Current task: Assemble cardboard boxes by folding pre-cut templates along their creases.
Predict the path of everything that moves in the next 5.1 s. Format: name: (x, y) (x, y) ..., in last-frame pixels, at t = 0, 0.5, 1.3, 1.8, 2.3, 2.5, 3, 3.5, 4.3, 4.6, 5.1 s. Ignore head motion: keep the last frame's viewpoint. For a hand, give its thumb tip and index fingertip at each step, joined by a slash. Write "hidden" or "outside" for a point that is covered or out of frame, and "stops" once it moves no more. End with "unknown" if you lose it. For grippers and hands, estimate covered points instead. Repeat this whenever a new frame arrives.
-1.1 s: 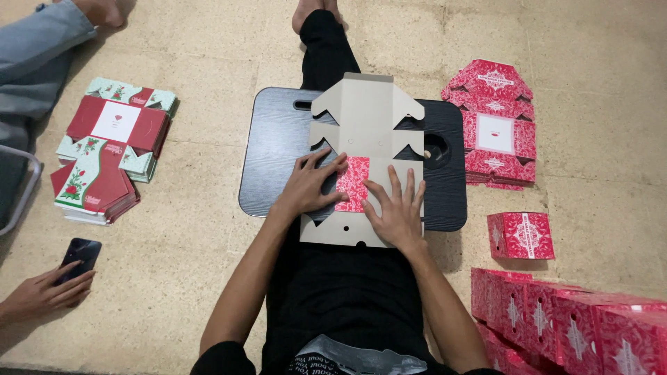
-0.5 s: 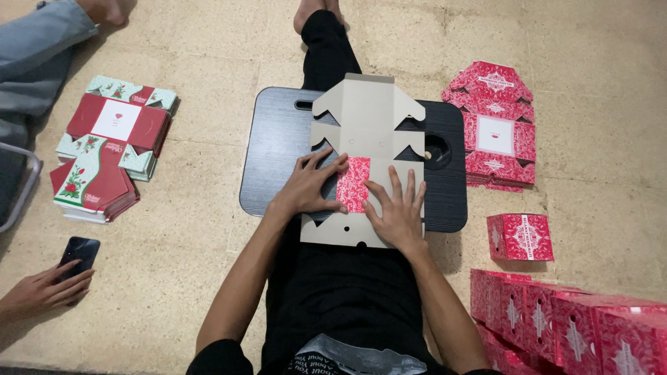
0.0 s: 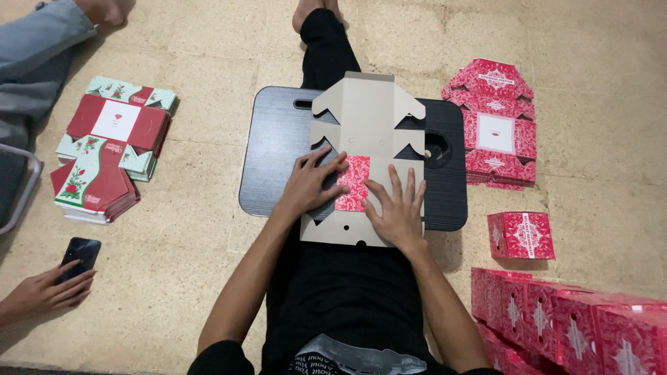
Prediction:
left hand: (347, 191)/(348, 168) (348, 216)/(347, 168) (348, 184)/(347, 165) (350, 209)/(349, 167) (348, 220)/(349, 167) (354, 198)/(350, 164) (350, 187)/(349, 161) (350, 213)/(352, 164) (358, 213)/(371, 175) (361, 216)/(364, 205) (337, 259)/(346, 208)

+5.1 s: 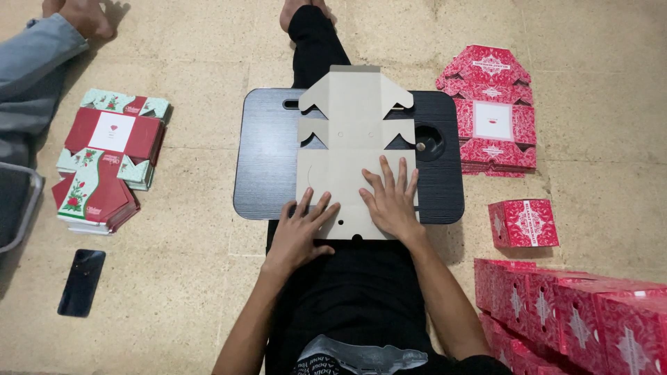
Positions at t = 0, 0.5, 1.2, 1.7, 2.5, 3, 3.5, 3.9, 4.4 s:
left hand: (332, 255)/(338, 204) (333, 222)/(334, 204) (326, 196)/(323, 183) (326, 192)/(319, 172) (336, 191)/(342, 184) (348, 198)/(345, 185) (350, 202)/(348, 187) (356, 207)/(349, 187) (357, 208)/(351, 187)
right hand: (360, 191)/(364, 173) (373, 180)/(360, 177) (409, 179)/(380, 184) (396, 189)/(386, 171) (390, 188)/(393, 180) (383, 196)/(391, 189) (388, 190)/(397, 191) (390, 186)/(399, 196) (392, 184)/(400, 197)

